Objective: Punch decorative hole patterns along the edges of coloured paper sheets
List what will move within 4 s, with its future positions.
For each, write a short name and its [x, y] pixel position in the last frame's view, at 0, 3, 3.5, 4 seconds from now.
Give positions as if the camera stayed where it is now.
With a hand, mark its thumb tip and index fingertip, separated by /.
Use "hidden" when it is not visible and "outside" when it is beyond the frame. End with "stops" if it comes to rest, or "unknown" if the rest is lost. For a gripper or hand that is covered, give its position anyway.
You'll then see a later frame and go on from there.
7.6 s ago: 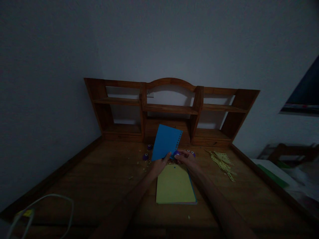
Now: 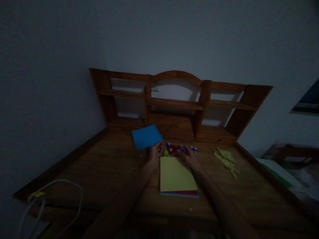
blue paper sheet: [147, 137] hidden [156, 133] [156, 134]
purple craft punch: [182, 149] [177, 153] [176, 153] [176, 156]
right hand: [180, 151]/[180, 150] [177, 156]/[176, 148] [178, 155]/[175, 150] [198, 214]/[192, 212]

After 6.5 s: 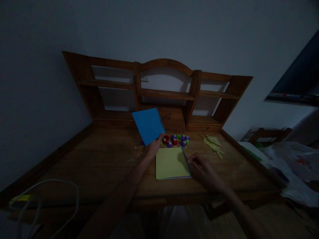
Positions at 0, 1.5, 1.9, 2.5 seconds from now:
right hand: [192, 161]/[190, 162] [185, 130]/[183, 131] [185, 131]/[183, 132] [185, 132]/[182, 130]

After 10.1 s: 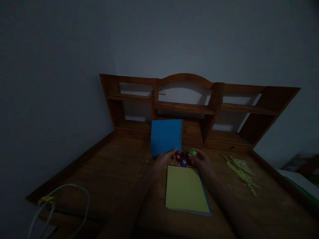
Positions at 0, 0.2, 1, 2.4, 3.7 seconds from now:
blue paper sheet: [166, 137] [168, 139] [172, 141] [172, 142] [180, 142]
green craft punch: [193, 153] [193, 153] [192, 152] [188, 157] [186, 159]
left hand: [176, 148]/[175, 156] [179, 152]/[180, 157] [181, 155]/[180, 163] stops
right hand: [191, 155]/[191, 150] [190, 155]/[191, 150] [192, 154]/[191, 151] [189, 158]/[188, 156] [186, 163]/[186, 157]

